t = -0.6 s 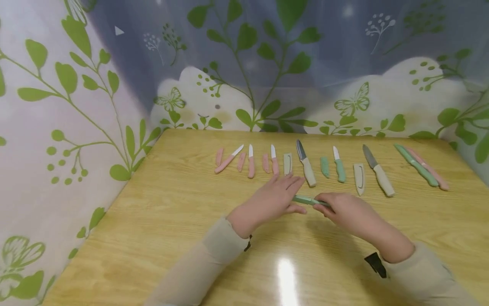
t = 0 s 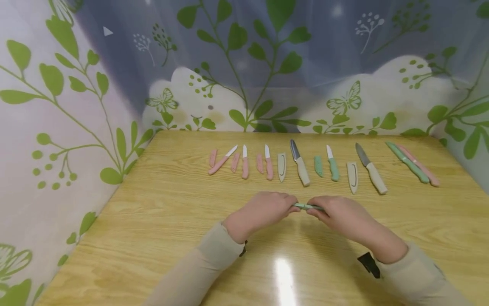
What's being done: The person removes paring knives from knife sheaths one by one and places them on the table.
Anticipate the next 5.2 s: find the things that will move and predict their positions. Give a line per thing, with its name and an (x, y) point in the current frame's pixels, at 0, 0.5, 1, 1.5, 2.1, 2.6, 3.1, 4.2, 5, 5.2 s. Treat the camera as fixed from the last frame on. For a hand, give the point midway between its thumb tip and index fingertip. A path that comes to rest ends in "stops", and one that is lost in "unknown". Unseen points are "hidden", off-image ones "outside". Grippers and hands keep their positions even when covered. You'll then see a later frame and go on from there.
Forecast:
green knife sheath: (300, 206) (297, 206) (296, 207) (294, 206) (293, 206) (293, 206) (292, 207) (289, 207) stops
left hand: (292, 208) (288, 210) (288, 211) (288, 211) (287, 210) (287, 210) (286, 211) (283, 211) stops

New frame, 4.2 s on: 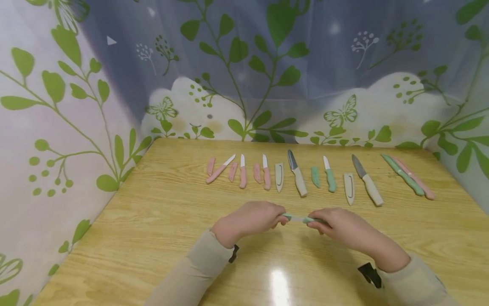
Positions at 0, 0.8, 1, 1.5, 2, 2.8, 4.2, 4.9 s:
green-handled paring knife: (307, 220) (308, 219) (308, 218) (310, 217) (310, 217) (310, 207) (241, 219) (240, 215)
green knife sheath: (287, 216) (285, 214) (284, 213) (283, 212) (283, 212) (260, 194) (221, 207) (222, 206)
left hand: (281, 220) (280, 219) (279, 218) (278, 217) (277, 217) (259, 198) (225, 199) (223, 202)
right hand: (304, 223) (306, 221) (306, 220) (309, 219) (309, 219) (309, 209) (242, 211) (243, 209)

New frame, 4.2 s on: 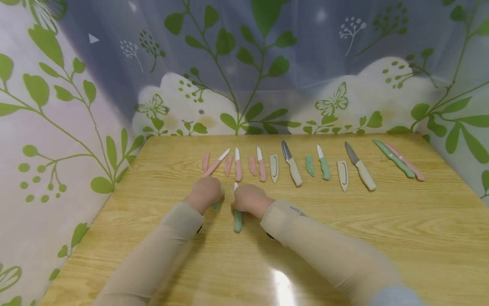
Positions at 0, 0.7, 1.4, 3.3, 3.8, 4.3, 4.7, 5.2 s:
green-handled paring knife: (238, 212) (238, 209) (237, 191) stops
green-handled paring knife: (403, 167) (403, 167) (403, 167) hidden (365, 154) (326, 173) (315, 189) (310, 196)
green knife sheath: (383, 149) (383, 149) (383, 149) hidden (346, 146) (304, 167) (300, 187) (298, 196)
left hand: (221, 194) (219, 197) (220, 195) (220, 191) (234, 166) (285, 165) (301, 181) (301, 195)
right hand: (239, 205) (239, 203) (337, 145) unknown

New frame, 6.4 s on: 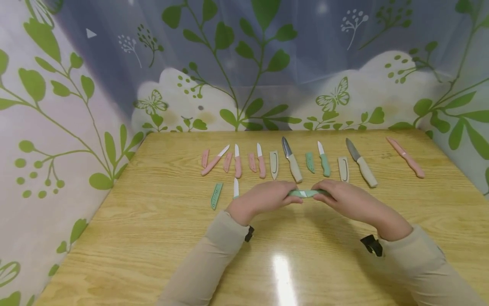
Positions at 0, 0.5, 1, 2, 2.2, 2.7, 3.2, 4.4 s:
green-handled paring knife: (312, 194) (313, 193) (313, 193) (314, 193) (315, 193) (316, 192) (316, 192) (320, 187)
green knife sheath: (295, 194) (294, 193) (292, 192) (292, 192) (292, 192) (291, 191) (290, 191) (283, 186)
left hand: (295, 198) (295, 198) (293, 197) (293, 198) (293, 198) (292, 197) (291, 197) (284, 191)
right hand: (309, 194) (309, 194) (311, 194) (313, 194) (313, 193) (314, 193) (315, 192) (321, 187)

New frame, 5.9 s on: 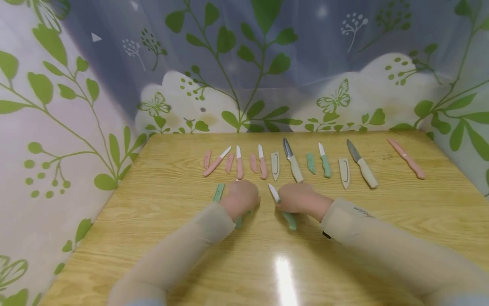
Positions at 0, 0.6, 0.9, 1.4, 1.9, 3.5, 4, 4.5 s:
green-handled paring knife: (283, 209) (276, 211) (276, 209) (271, 211) stops
green knife sheath: hidden (254, 209) (255, 209) (254, 208) (253, 208) (251, 208) (252, 208) (254, 194)
pink paring knife with sheath: (407, 158) (407, 158) (407, 158) (407, 158) (407, 158) hidden hidden (383, 144)
left hand: (252, 201) (253, 198) (253, 197) (254, 197) (253, 199) (251, 199) (252, 199) (257, 182)
right hand: (282, 204) (275, 207) (277, 198) (328, 154) (382, 141) unknown

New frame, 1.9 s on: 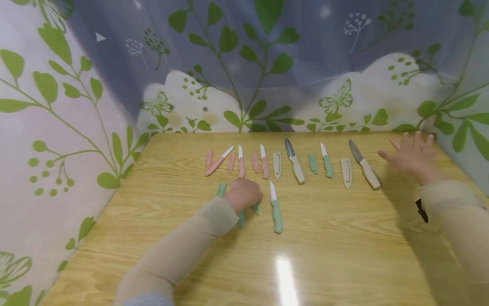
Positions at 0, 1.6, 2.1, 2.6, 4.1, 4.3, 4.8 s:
green knife sheath: (255, 207) (254, 207) (255, 207) (256, 193) stops
pink paring knife with sheath: (394, 144) hidden hidden (386, 144) (314, 187) stops
left hand: (255, 199) (253, 199) (254, 199) (259, 182) (310, 190) (309, 192) (302, 198)

